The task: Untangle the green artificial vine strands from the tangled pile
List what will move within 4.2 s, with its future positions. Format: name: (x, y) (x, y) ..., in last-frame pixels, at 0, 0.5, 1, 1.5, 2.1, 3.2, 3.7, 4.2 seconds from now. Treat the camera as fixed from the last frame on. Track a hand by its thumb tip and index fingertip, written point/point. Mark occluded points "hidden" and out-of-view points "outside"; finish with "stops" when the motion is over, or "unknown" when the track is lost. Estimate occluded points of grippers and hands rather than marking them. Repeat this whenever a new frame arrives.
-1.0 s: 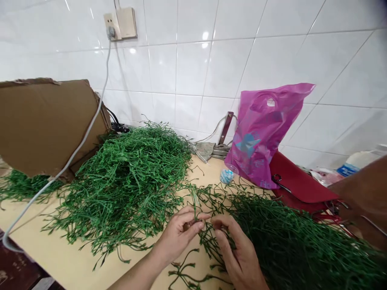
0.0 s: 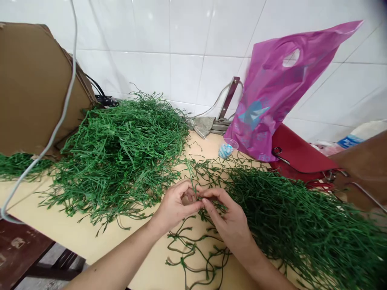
green artificial vine sprig: (194, 185) (202, 188) (198, 188) (206, 194) (180, 181) (190, 186) (211, 194) (210, 195)
left hand: (201, 202)/(198, 198) (204, 200)/(199, 196) (203, 203)/(193, 204) (204, 210)/(205, 210) (191, 177)/(184, 185) (195, 182)/(188, 186) (209, 210)/(207, 216) (193, 185)/(206, 190)
right hand: (204, 200)/(202, 198) (206, 198)/(206, 203) (228, 185)/(206, 195) (206, 205)/(201, 204) (193, 213)/(193, 229) (194, 218)/(192, 228) (234, 189)/(217, 189) (212, 206)/(206, 200)

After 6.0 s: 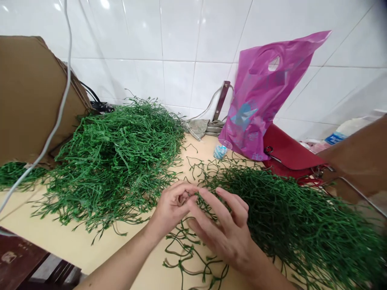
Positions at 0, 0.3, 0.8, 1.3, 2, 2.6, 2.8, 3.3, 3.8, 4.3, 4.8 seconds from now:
green artificial vine sprig: (201, 197) (202, 193) (193, 187) (198, 187) (194, 191) (196, 190) (197, 190) (196, 189) (203, 184) (206, 191) (200, 187)
left hand: (197, 198)/(200, 194) (198, 198)/(195, 190) (198, 195)/(194, 200) (204, 198)/(197, 203) (202, 201)/(192, 200) (200, 195)/(194, 192) (197, 194)/(190, 190) (203, 199)/(195, 196) (209, 205)/(201, 203) (206, 211)/(202, 212) (205, 204)/(198, 206)
right hand: (196, 214)/(190, 204) (208, 197)/(202, 196) (201, 214)/(192, 212) (210, 196)/(207, 190) (215, 199)/(205, 192) (209, 196)/(205, 198) (209, 194)/(206, 196) (206, 198)/(201, 199) (207, 200)/(200, 203) (213, 204)/(207, 212) (208, 202)/(204, 207)

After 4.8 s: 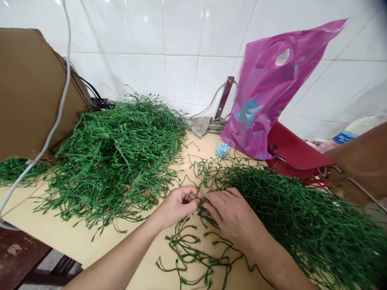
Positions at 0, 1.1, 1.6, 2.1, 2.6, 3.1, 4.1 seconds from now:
green artificial vine sprig: (201, 185) (198, 181) (201, 186) (187, 180) (189, 178) (196, 189) (184, 198)
left hand: (206, 203)/(198, 205) (206, 197)/(196, 198) (207, 212)/(203, 213) (197, 191)/(194, 191) (196, 187)/(195, 192) (204, 202)/(198, 195) (203, 198)/(198, 202)
right hand: (209, 201)/(205, 206) (204, 195)/(201, 199) (209, 210)/(208, 222) (233, 186)/(224, 184) (206, 194)/(202, 194) (205, 198)/(204, 202) (205, 196)/(215, 212)

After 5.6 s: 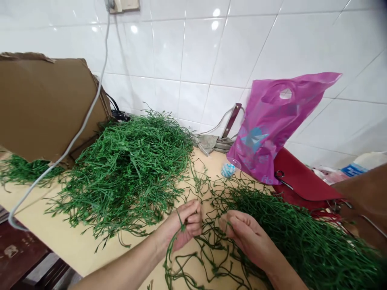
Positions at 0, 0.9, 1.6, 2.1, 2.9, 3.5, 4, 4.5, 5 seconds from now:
green artificial vine sprig: (184, 222) (211, 223) hidden hidden hidden hidden hidden hidden hidden
green artificial vine sprig: hidden hidden hidden hidden hidden hidden hidden (271, 161) (227, 137)
left hand: (198, 200)/(196, 210) (218, 219)/(210, 231) (212, 217)/(213, 198) outside (180, 235)/(182, 248) (185, 252)/(188, 250) (189, 231)/(194, 216) (249, 186)/(255, 192) (233, 137)/(234, 140)
right hand: (229, 213)/(239, 234) (214, 219)/(222, 237) (242, 223)/(236, 214) unknown

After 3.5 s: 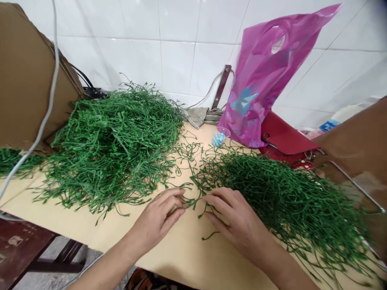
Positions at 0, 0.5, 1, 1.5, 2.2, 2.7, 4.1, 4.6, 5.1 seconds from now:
green artificial vine sprig: hidden hidden (260, 112) (214, 91) (227, 109) (239, 104) (227, 96) (228, 119) (235, 129)
left hand: (181, 211)/(184, 209) (183, 193)/(186, 179) (237, 141)/(243, 147) (221, 89)/(222, 95) (236, 101)/(242, 109) (238, 107)/(238, 114) (230, 105)/(229, 112) (244, 128)/(238, 124) (225, 144)/(226, 145)
right hand: (207, 208)/(201, 200) (214, 157)/(215, 163) (260, 106)/(254, 118) (254, 108)/(230, 114) (243, 117)/(237, 120) (227, 129)/(224, 129) (245, 121)/(239, 117) (244, 125)/(237, 127) (240, 144)/(238, 145)

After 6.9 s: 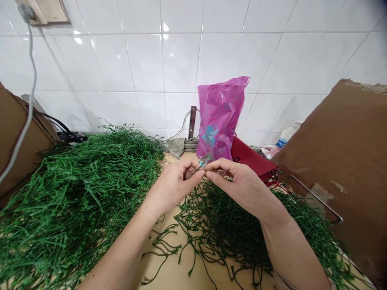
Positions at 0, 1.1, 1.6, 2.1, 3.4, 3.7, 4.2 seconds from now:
green artificial vine sprig: (204, 162) (203, 170) (180, 168) (206, 158) (199, 155) (198, 157) (203, 156)
left hand: (203, 171)/(199, 177) (205, 177)/(201, 183) (188, 161)/(185, 168) (203, 167)/(201, 171) (201, 161)/(200, 168) (206, 169)/(205, 167) (203, 172)/(201, 174)
right hand: (206, 171)/(202, 174) (211, 180)/(208, 182) (234, 165)/(226, 187) (199, 172)/(205, 181) (227, 210)/(220, 191) (214, 166)/(205, 167) (197, 175)/(196, 178)

